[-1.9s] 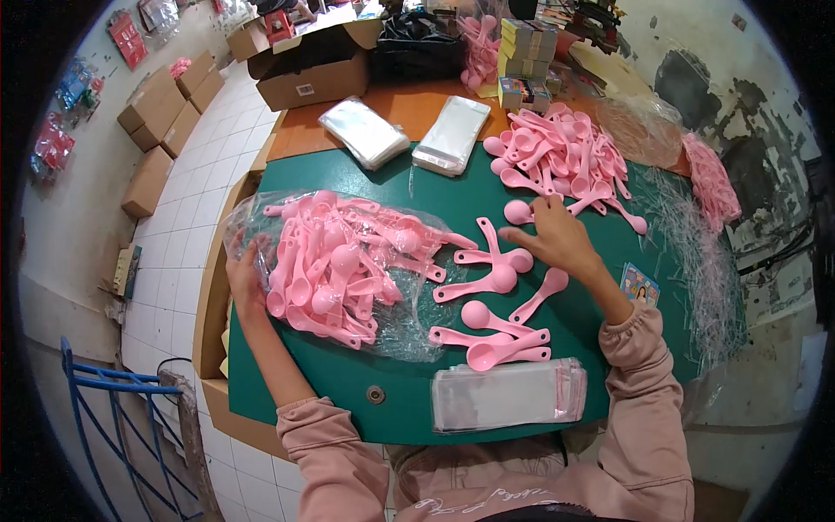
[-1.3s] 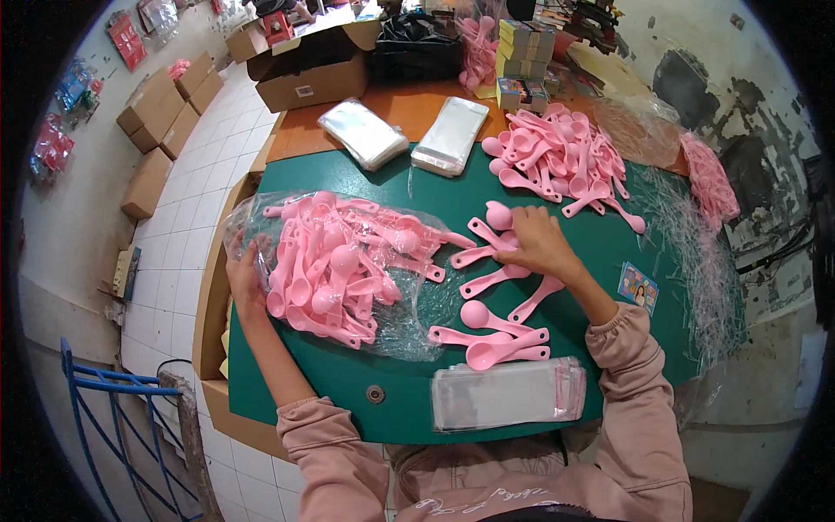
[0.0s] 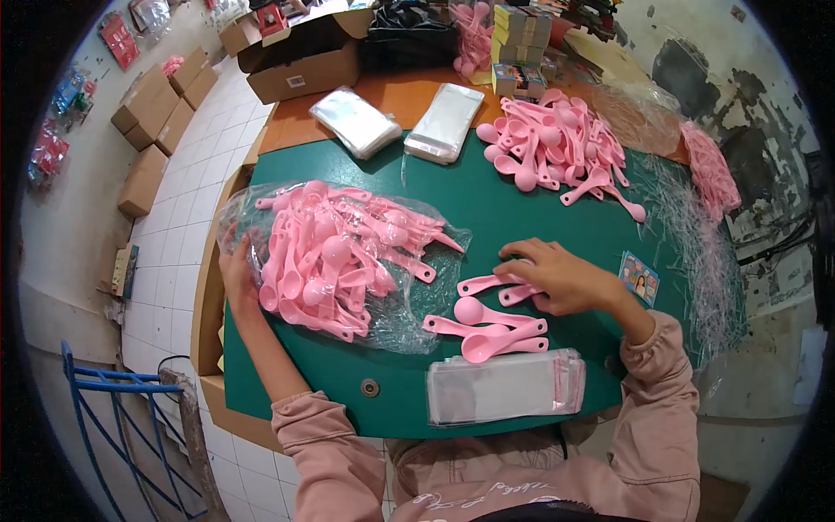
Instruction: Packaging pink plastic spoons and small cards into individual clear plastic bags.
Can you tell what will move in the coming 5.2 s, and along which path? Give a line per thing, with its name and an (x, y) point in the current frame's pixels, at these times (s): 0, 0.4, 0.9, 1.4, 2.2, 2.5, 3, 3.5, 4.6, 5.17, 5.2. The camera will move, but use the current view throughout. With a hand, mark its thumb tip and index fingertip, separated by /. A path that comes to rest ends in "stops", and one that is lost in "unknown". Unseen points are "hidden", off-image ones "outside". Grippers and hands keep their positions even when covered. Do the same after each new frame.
bunch of pink spoons: (515, 279) (533, 271) (504, 328) (538, 278) (557, 138) hidden hidden hidden hidden hidden hidden
pink plastic spoon: (493, 317) (493, 317) (492, 314) (525, 295) (518, 307) (518, 307) (518, 307) hidden hidden hidden hidden
bunch of pink spoons: hidden hidden hidden hidden hidden (414, 230) (449, 265) (516, 281) hidden hidden hidden
bunch of pink spoons: hidden hidden hidden hidden hidden hidden hidden hidden (405, 266) (473, 308) (475, 309)
right hand: (534, 295)/(505, 272) (539, 294)/(534, 272) (518, 346)/(513, 312) (541, 308)/(554, 311) (552, 158)/(561, 133) (424, 254)/(415, 229) (470, 282)/(479, 269) (510, 303)/(516, 285) (437, 291)/(409, 282) (487, 326)/(477, 283) (491, 327)/(480, 286)

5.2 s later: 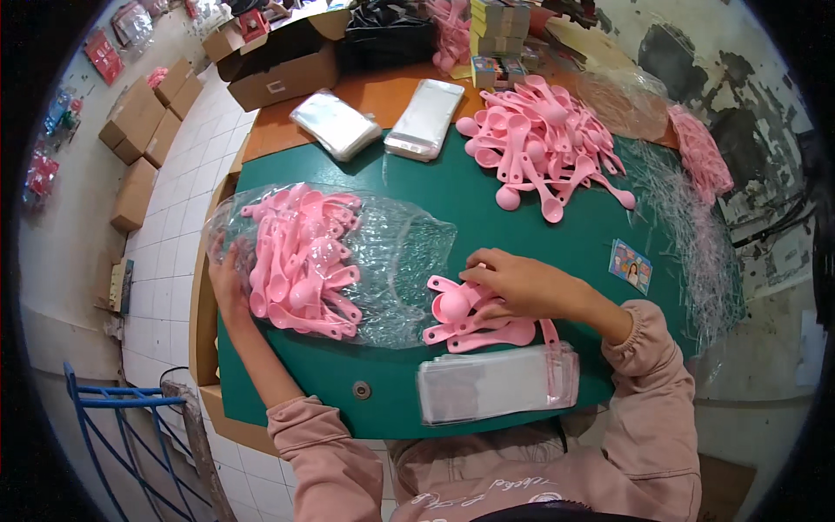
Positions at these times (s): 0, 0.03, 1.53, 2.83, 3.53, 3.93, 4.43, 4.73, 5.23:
bunch of pink spoons: (463, 305) (465, 306) (466, 278) hidden hidden hidden hidden hidden hidden
bunch of pink spoons: hidden hidden (488, 332) (485, 314) (529, 127) hidden hidden hidden hidden
bunch of pink spoons: hidden hidden hidden hidden hidden (341, 256) (462, 296) (472, 294) (477, 277)
left hand: (235, 243)/(226, 230) (235, 243)/(226, 230) (235, 242)/(227, 229) (236, 242)/(226, 229) (233, 242)/(226, 232) (226, 228)/(236, 208) (204, 248)/(216, 228) stops
right hand: (478, 323)/(466, 280) (482, 324)/(469, 283) (467, 306)/(485, 283) (504, 331)/(499, 303) (530, 154)/(524, 133) (349, 302)/(307, 276) (499, 321)/(462, 287) (533, 306)/(494, 270) (498, 303)/(494, 284)

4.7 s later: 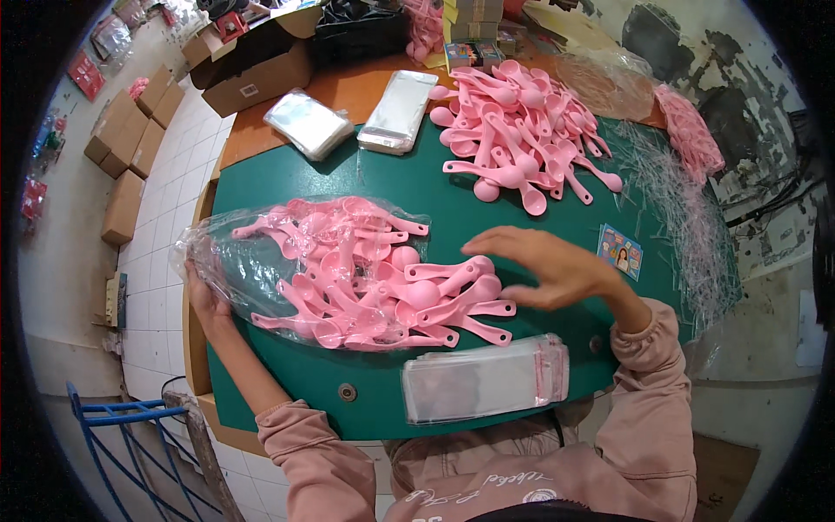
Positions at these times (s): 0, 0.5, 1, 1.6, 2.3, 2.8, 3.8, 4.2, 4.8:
bunch of pink spoons: (450, 287) (456, 270) (498, 245) (529, 101) hidden hidden hidden hidden hidden
bunch of pink spoons: hidden (469, 318) (469, 318) (469, 318) (449, 308) (440, 295) (525, 79) hidden hidden
bunch of pink spoons: hidden hidden hidden hidden hidden hidden hidden (401, 268) (464, 292)
right hand: (516, 297)/(472, 262) (480, 295)/(475, 275) (507, 252)/(493, 256) (546, 88)/(541, 96) (468, 324)/(459, 295) (444, 303)/(438, 276) (540, 99)/(535, 88) (416, 286)/(397, 264) (507, 343)/(493, 312)

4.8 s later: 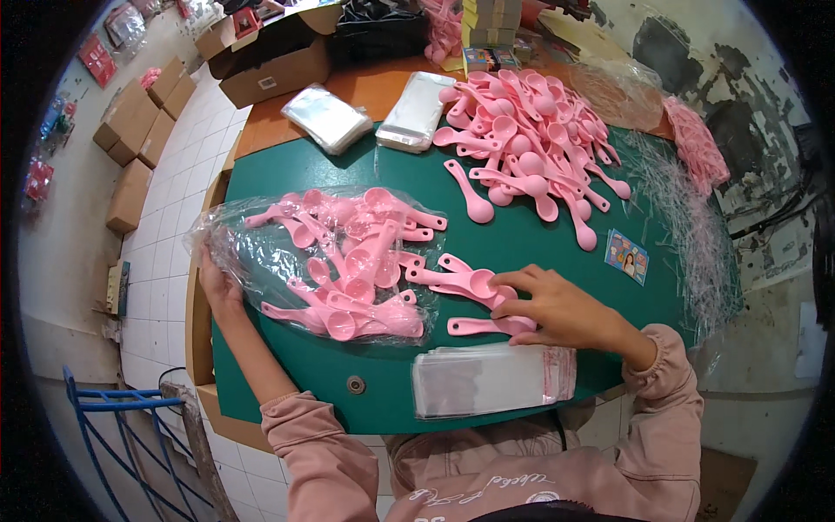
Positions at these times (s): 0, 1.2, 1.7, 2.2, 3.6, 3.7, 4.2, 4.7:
bunch of pink spoons: hidden (393, 231) (389, 263) (507, 295) hidden hidden hidden hidden
bunch of pink spoons: hidden hidden hidden (427, 277) (420, 279) (443, 276) (461, 283) (499, 269)
left hand: (204, 242)/(214, 225) (214, 237)/(210, 224) (238, 238)/(205, 209) (238, 240)/(210, 214) stops
right hand: (516, 342)/(505, 310) (441, 246)/(423, 236) (407, 298)/(389, 269) (520, 318)/(509, 259) (446, 312)/(415, 281) (464, 314)/(434, 284) (431, 317)/(433, 285) (514, 302)/(521, 270)

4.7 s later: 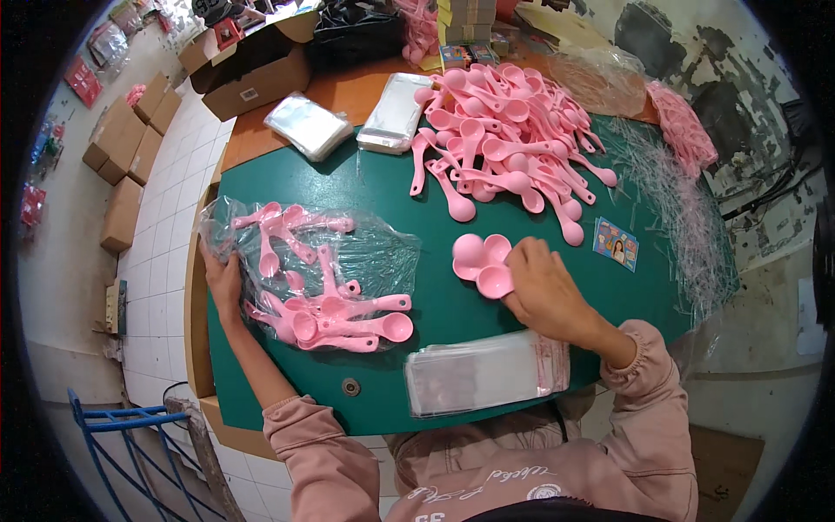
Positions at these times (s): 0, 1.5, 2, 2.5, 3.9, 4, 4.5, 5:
bunch of pink spoons: (339, 321) (495, 285) (516, 280) (526, 260) hidden hidden hidden hidden
bunch of pink spoons: hidden hidden (473, 290) (473, 290) (469, 267) (481, 275) (491, 251) (457, 277)
right hand: (502, 295)/(507, 263) (515, 315)/(491, 262) (527, 300)/(506, 262) (521, 268)/(510, 229) (472, 285)/(474, 245) (500, 311)/(505, 260) (508, 272)/(504, 248) (475, 296)/(481, 266)

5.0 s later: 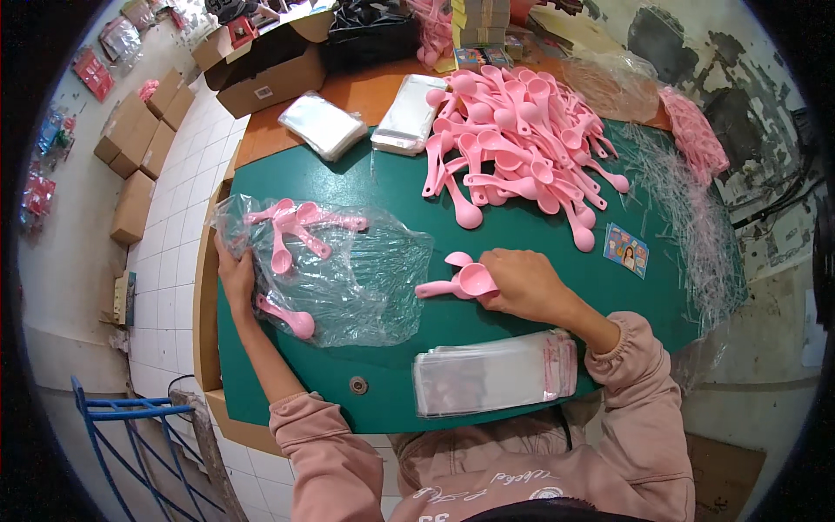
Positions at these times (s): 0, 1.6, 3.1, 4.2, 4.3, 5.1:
large clear plastic bag: (326, 271) (291, 247) (319, 260) (323, 271) (304, 269) (676, 222)
bunch of pink spoons: (300, 228) (442, 275) hidden hidden hidden hidden
left hand: (245, 249)/(221, 221) (187, 237)/(166, 204) (229, 252)/(229, 239) (236, 256)/(222, 247) (228, 260)/(211, 253) (414, 363)/(403, 307)
right hand: (484, 299)/(491, 269) (423, 293)/(404, 233) (552, 266)/(543, 231) outside (455, 81)/(439, 23) (675, 230)/(689, 213)

